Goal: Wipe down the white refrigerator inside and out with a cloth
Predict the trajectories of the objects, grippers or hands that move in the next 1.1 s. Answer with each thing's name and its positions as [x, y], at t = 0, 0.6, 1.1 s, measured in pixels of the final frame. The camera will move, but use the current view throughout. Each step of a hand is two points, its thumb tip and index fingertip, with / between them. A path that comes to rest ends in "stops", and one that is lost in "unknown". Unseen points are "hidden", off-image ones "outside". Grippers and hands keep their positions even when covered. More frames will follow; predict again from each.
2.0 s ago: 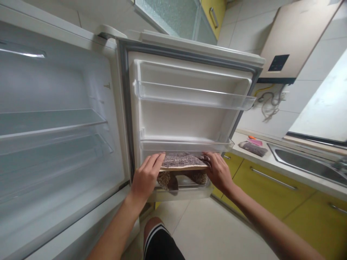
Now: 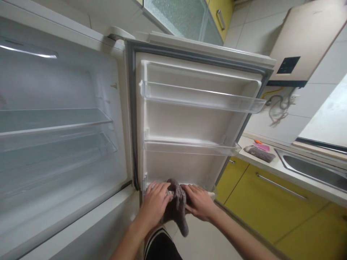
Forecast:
purple-brown patterned cloth: [176, 203] [150, 207] [167, 205]
white refrigerator door: [192, 124] [198, 129] [195, 128]
left hand: [168, 193]/[171, 185] [131, 203]/[142, 187] [138, 201]/[145, 189]
right hand: [182, 204]/[181, 188] [159, 203]/[160, 197] [178, 204]/[181, 200]

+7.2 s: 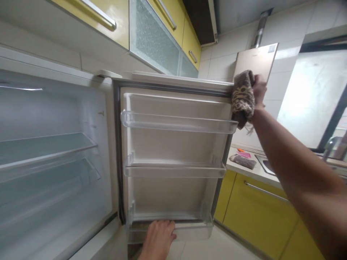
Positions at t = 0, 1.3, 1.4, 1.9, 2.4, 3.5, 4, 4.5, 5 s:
purple-brown patterned cloth: [243, 98] [219, 96] [213, 95] [146, 94] [222, 103] [188, 98] [209, 145] [226, 183] [231, 149]
left hand: [172, 236]/[173, 233] [174, 235]/[176, 227] [175, 235]/[176, 225] [175, 235]/[174, 227] [169, 241]/[170, 233] [165, 240]/[165, 236] unknown
right hand: [243, 81]/[243, 80] [210, 76]/[211, 72] [204, 75]/[206, 73] [123, 85]/[124, 75] [209, 95]/[212, 79] [175, 94]/[176, 74] unknown

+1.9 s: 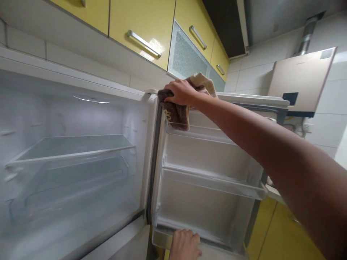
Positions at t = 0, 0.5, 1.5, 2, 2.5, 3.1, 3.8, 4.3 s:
purple-brown patterned cloth: [182, 107] [262, 117] [223, 112] [244, 160] [266, 209] [273, 169] [264, 193] [259, 208]
white refrigerator door: [211, 165] [209, 167] [210, 167] [200, 166] [194, 166] [195, 161] [199, 156] [207, 155]
left hand: [202, 255]/[199, 245] [194, 259]/[195, 252] [189, 257]/[188, 252] unknown
right hand: [165, 100]/[166, 92] [246, 110]/[249, 94] [210, 108]/[212, 91] unknown

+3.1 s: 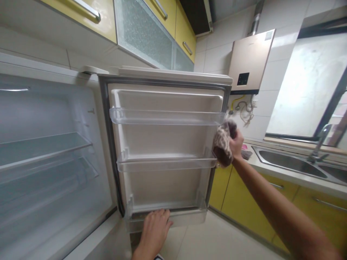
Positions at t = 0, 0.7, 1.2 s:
purple-brown patterned cloth: [224, 142] [219, 162] [216, 174]
white refrigerator door: [165, 146] [169, 140] [176, 139]

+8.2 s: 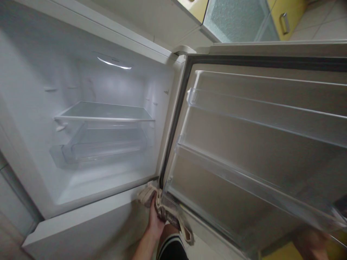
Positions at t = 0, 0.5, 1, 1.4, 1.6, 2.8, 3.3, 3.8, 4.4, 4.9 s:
purple-brown patterned cloth: [164, 208] [191, 237] [200, 244] [205, 250] [152, 218] [220, 236] [219, 249] [214, 229] [205, 252] [198, 237]
white refrigerator door: hidden [249, 152] [247, 152] [243, 150] [242, 152] [250, 150] [250, 150] [250, 150] [238, 146] [239, 147]
left hand: [160, 193]/[168, 195] [177, 217]/[182, 212] [191, 219]/[202, 220] [191, 223]/[207, 223] [144, 211]/[163, 195] [223, 253]/[214, 209] outside/[211, 232] [193, 192]/[200, 187] [209, 241]/[205, 234] [178, 224]/[182, 218]

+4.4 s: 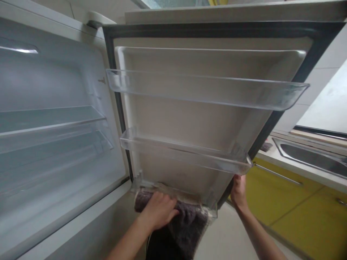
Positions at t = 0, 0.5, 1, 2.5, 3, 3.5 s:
purple-brown patterned cloth: [178, 222] [173, 213] [183, 216] [173, 219] [191, 218] [190, 212]
left hand: [180, 212]/[177, 208] [155, 211]/[158, 204] [176, 210]/[181, 202] [176, 195]/[169, 203] [170, 212]/[173, 213] [176, 208]/[179, 205]
right hand: [237, 174]/[231, 166] [240, 180]/[231, 171] [240, 180]/[231, 172] unknown

